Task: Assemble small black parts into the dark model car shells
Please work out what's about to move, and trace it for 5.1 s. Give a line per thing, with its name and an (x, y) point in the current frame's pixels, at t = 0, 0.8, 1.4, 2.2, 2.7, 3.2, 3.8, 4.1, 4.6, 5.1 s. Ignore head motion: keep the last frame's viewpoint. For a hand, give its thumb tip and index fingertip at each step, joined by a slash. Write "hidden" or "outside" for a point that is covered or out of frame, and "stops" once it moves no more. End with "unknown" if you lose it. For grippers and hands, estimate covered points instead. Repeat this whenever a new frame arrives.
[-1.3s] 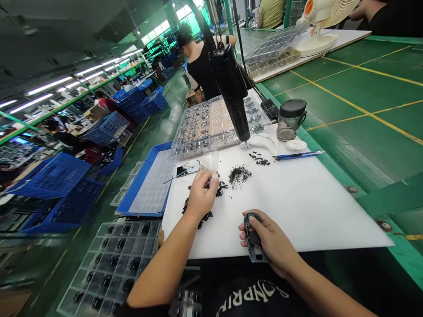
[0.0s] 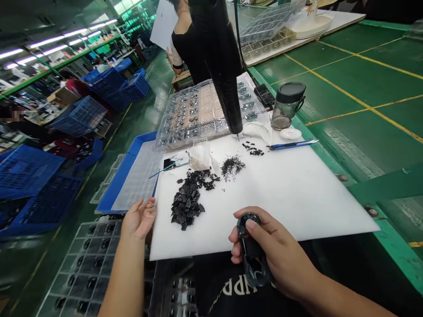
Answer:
dark model car shell: (252, 250) (263, 222) (265, 214) (244, 216) (244, 217) (244, 218) (245, 218) (246, 218) (245, 218) (242, 219)
thin blue brush: (162, 170) (157, 164) (162, 163) (191, 214) (204, 213) (174, 186) (148, 161) (160, 159) (137, 180) (189, 216)
left hand: (145, 200)/(149, 198) (147, 163)/(151, 166) (152, 160)/(154, 162) (173, 216)/(176, 212) (195, 217)/(195, 213) unknown
right hand: (245, 214)/(236, 215) (250, 204)/(250, 198) (259, 200)/(251, 195) (248, 193)/(232, 196) (248, 194)/(230, 197) (247, 195)/(230, 196) (246, 195)/(231, 194) (248, 195)/(232, 195) (247, 196)/(231, 196) (243, 198)/(229, 198)

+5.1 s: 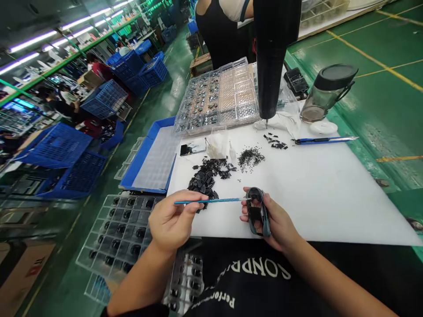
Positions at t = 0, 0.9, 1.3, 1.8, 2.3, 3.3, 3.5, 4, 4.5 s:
dark model car shell: (258, 211) (256, 212) (256, 212) (258, 213) (261, 211) (263, 208) (263, 208) (269, 208) (269, 211)
thin blue brush: (210, 201) (215, 202) (217, 202) (205, 206) (161, 152) (178, 155) stops
left hand: (195, 203)/(198, 198) (204, 204)/(205, 198) (205, 204)/(206, 199) (187, 210)/(188, 206) (150, 150)/(152, 153) (152, 168)/(156, 167) (156, 196)/(159, 195) (216, 199)/(216, 199) (226, 178)/(226, 180)
right hand: (262, 191)/(246, 189) (261, 192)/(246, 190) (260, 192)/(246, 190) (262, 191)/(246, 189) (265, 189)/(251, 186) (267, 190)/(251, 192) (270, 188)/(252, 187) (275, 187)/(255, 186) (277, 189)/(255, 188)

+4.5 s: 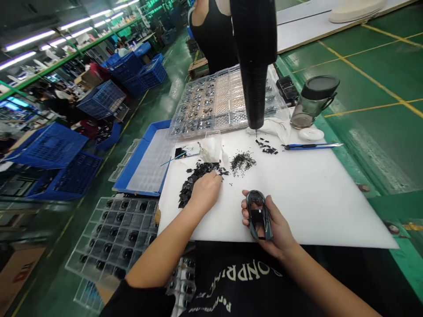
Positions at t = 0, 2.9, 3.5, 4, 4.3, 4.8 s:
dark model car shell: (258, 215) (260, 211) (289, 227) (269, 218) (255, 223) (251, 229)
small grey car hood piece: hidden (202, 107) (259, 188) stops
tiny black plastic part: hidden hidden hidden (234, 198) (248, 201) hidden
left hand: (220, 181)/(220, 183) (204, 109)/(202, 112) (261, 191)/(257, 186) (231, 199)/(236, 196) (243, 203)/(248, 204) (246, 204)/(249, 206)
right hand: (266, 194)/(247, 192) (269, 198)/(250, 196) (307, 209)/(280, 198) (280, 198)/(260, 192) (259, 199)/(242, 203) (253, 202)/(238, 211)

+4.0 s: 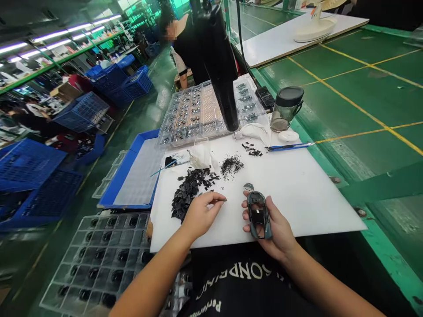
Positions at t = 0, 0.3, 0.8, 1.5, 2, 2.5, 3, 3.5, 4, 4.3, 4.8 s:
dark model car shell: (258, 216) (246, 222) (242, 229) (242, 226) (246, 218) (244, 218) (241, 219) (243, 224) (238, 217) (237, 212) (245, 222)
tiny black plastic part: (225, 201) (237, 202) hidden hidden hidden hidden hidden hidden hidden hidden hidden
tiny black plastic part: hidden hidden hidden hidden (213, 181) (220, 189) hidden hidden hidden hidden hidden
left hand: (222, 202)/(227, 198) (232, 204)/(237, 205) (236, 205)/(239, 207) (204, 196)/(205, 192) (213, 189)/(215, 192) (217, 196)/(221, 192) (232, 208)/(239, 209) (228, 221)/(239, 198) (230, 223)/(232, 191) (230, 208)/(233, 201) (241, 201)/(238, 206)
right hand: (266, 196)/(248, 193) (247, 200)/(232, 205) (243, 202)/(229, 213) (240, 201)/(225, 206) (248, 197)/(232, 197) (245, 197)/(230, 198) (241, 198)/(229, 209) (238, 199)/(224, 208) (235, 226)/(231, 209) (240, 215)/(236, 207) (243, 201)/(233, 206)

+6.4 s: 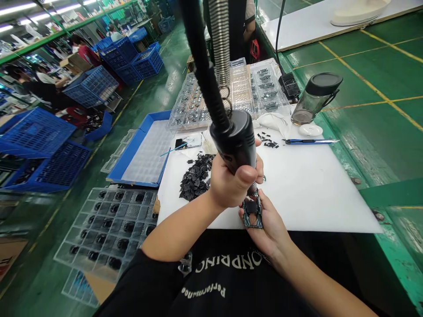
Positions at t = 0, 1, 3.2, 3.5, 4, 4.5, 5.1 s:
dark model car shell: (252, 210) (252, 212) (249, 203) (248, 209) (244, 212) (205, 223) (208, 224)
black electric screwdriver: (237, 148) (242, 157) (263, 69) stops
left hand: (247, 168)/(258, 144) (274, 180)/(261, 156) unknown
right hand: (256, 189)/(250, 189) (256, 190)/(249, 190) (246, 209)/(248, 191) (245, 216)/(246, 195) (239, 215)/(237, 200) unknown

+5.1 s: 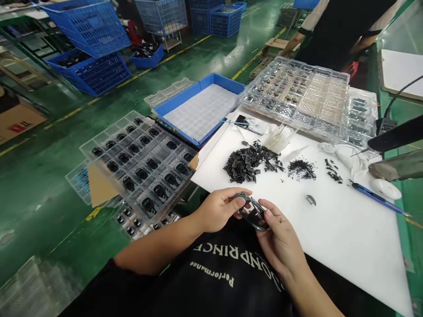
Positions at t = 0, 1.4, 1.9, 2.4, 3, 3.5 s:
dark model car shell: (252, 211) (160, 151) hidden hidden hidden hidden
dark model car shell: hidden hidden hidden (157, 151) (320, 244) (316, 225)
left hand: (247, 197)/(251, 193) (167, 139)/(165, 139) unknown

